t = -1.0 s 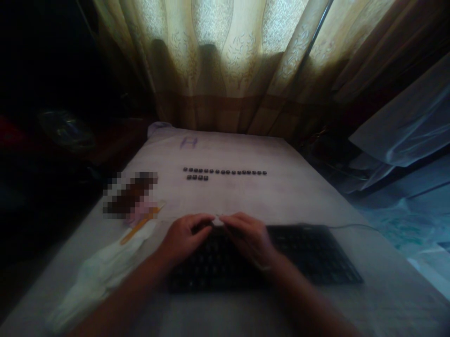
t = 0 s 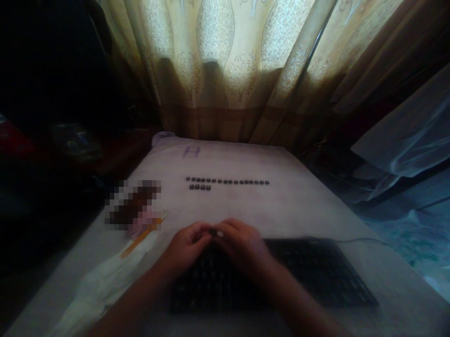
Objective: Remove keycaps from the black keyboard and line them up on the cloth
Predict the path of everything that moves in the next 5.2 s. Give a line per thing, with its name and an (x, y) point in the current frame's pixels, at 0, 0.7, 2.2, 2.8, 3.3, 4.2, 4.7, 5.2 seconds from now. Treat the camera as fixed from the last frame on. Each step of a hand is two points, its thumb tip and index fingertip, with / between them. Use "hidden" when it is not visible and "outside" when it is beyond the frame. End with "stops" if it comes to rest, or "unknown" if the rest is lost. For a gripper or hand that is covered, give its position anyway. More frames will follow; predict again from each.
wire keycap puller with black handle: (226, 269) (226, 269) (226, 269) (226, 264) (228, 264) (243, 232) (235, 241) (240, 238)
black keycap: (213, 231) (215, 191) stops
left hand: (211, 236)/(215, 231) (188, 216)/(189, 207) (190, 218)/(191, 208) (192, 220)/(193, 209) (192, 221)/(195, 210) (194, 220)/(195, 210) (193, 221)/(195, 210) (198, 225)/(200, 216)
right hand: (216, 237)/(210, 230) (217, 192)/(216, 192) (227, 212)/(218, 212) (233, 259)/(220, 256) (234, 259)/(233, 262) (235, 243)/(234, 241) (230, 250)/(225, 249) (232, 246)/(229, 248)

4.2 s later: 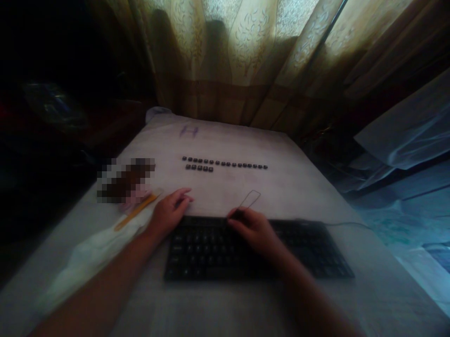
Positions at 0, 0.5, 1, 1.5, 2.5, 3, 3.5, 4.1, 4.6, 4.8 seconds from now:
wire keycap puller with black handle: (238, 213) (228, 221) (234, 218) (242, 209) (230, 230) (221, 237) (223, 239) stops
black keycap: hidden hidden hidden hidden (208, 213) (206, 211) (217, 225) (236, 197) (216, 171) (215, 170)
left hand: (189, 200)/(190, 190) (188, 200)/(190, 190) (193, 204)/(195, 196) (193, 204)/(195, 198) (208, 214)/(210, 207) (210, 216)/(208, 211) (215, 226)/(222, 220) (184, 190)/(183, 186) (181, 188)/(184, 189) (181, 189)/(185, 190)
right hand: (229, 222)/(228, 220) (224, 228)/(219, 227) (226, 224)/(223, 227) (233, 216)/(229, 222) (227, 227)/(217, 223) (231, 233)/(226, 238) (220, 233)/(211, 220) (236, 202)/(233, 196) (219, 173)/(217, 171) (217, 172)/(216, 170)

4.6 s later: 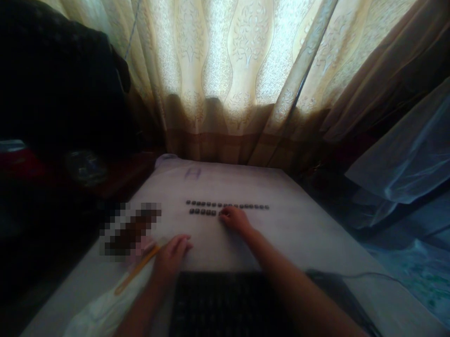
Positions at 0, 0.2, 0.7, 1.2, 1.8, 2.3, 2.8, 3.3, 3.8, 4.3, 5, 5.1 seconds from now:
wire keycap puller with black handle: (233, 305) (233, 305) (233, 305) (233, 305) (233, 305) (230, 300) (256, 255) (251, 261) (245, 272) (250, 276) (261, 267) (261, 267)
left hand: (187, 239)/(189, 238) (187, 239)/(190, 239) (187, 240)/(191, 239) (189, 240)/(191, 238) (190, 241)/(191, 238) (191, 241)/(192, 239) (192, 242)/(193, 239) (192, 242)/(193, 239) (193, 243)/(194, 240) (195, 246)/(196, 242) (199, 250)/(199, 245) (213, 261)/(212, 252)
right hand: (223, 217)/(221, 214) (221, 215)/(220, 213) (221, 216)/(219, 210) (235, 235)/(229, 230) (238, 295)/(228, 300) (236, 289)/(230, 296) (249, 268)/(248, 262) (244, 275)/(242, 269) (242, 283)/(238, 284) (244, 283)/(240, 284) (251, 274)/(252, 271) (252, 274)/(252, 271)

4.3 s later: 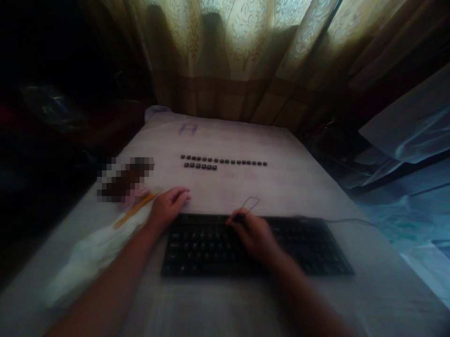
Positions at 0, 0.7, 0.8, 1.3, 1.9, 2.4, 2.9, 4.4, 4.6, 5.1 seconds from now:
wire keycap puller with black handle: (239, 216) (250, 209) (250, 209) (248, 215) (241, 224) (224, 239) hidden hidden hidden hidden
black keycap: hidden (231, 222) (230, 221) (225, 225) (221, 217) (212, 206) (223, 218) (219, 168) stops
left hand: (187, 193)/(189, 191) (191, 196)/(192, 193) (204, 204)/(204, 198) (228, 233)/(229, 222) (220, 223)/(224, 220) (211, 210)/(214, 203) (221, 220)/(232, 215) (178, 186)/(182, 186) stops
right hand: (233, 222)/(229, 222) (240, 214)/(241, 212) (240, 214)/(241, 212) (237, 220)/(237, 217) (239, 223)/(233, 218) (224, 232)/(218, 232) (228, 225)/(221, 214) (222, 170)/(220, 169) (221, 170)/(219, 169) (222, 170)/(220, 164)

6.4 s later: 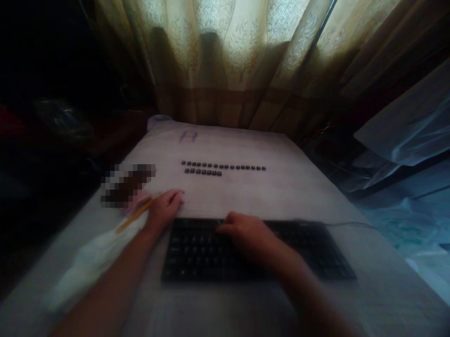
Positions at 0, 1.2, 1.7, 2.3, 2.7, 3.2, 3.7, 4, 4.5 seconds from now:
wire keycap puller with black handle: (227, 239) (260, 213) (249, 221) (246, 226) (246, 224) (263, 213) (254, 221) (250, 227) (230, 246)
black keycap: hidden hidden hidden hidden hidden (241, 226) (232, 229) (231, 227) (217, 220)
left hand: (181, 194)/(183, 192) (181, 195)/(184, 193) (181, 195)/(183, 193) (182, 195)/(184, 193) (200, 210)/(202, 208) (200, 210)/(201, 208) (230, 239)/(230, 225) (232, 236)/(233, 231) (216, 223)/(217, 220)
right hand: (226, 233)/(218, 235) (245, 221)/(245, 222) (241, 227)/(238, 228) (238, 230)/(234, 231) (240, 228)/(236, 230) (251, 219)/(246, 224) (244, 224)/(238, 229) (240, 229)/(232, 227) (228, 235)/(220, 229)

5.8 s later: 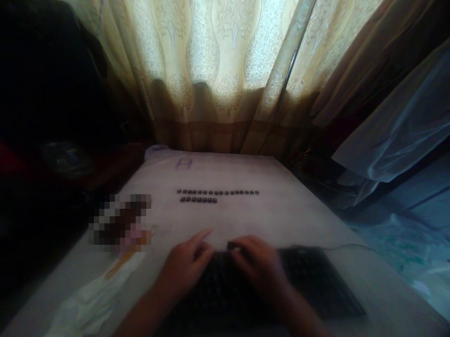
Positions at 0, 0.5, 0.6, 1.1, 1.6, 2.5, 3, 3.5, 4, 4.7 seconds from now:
wire keycap puller with black handle: hidden hidden hidden hidden hidden (233, 275) (236, 268) (267, 244) (259, 252) (252, 260)
black keycap: (231, 246) (222, 204) stops
left hand: (211, 249)/(211, 230) (179, 227)/(184, 229) (179, 226)/(185, 229) (179, 226)/(185, 229) (179, 226)/(185, 229) (180, 228)/(185, 229) (181, 228)/(185, 229) (182, 228)/(186, 229) stops
right hand: (235, 249)/(230, 244) (224, 204)/(222, 203) (223, 203)/(222, 201) (222, 202)/(220, 199) (225, 203)/(223, 199) (230, 274)/(217, 269) (238, 259)/(230, 256) (257, 251)/(259, 248) (256, 256)/(252, 253) (247, 263)/(241, 261)

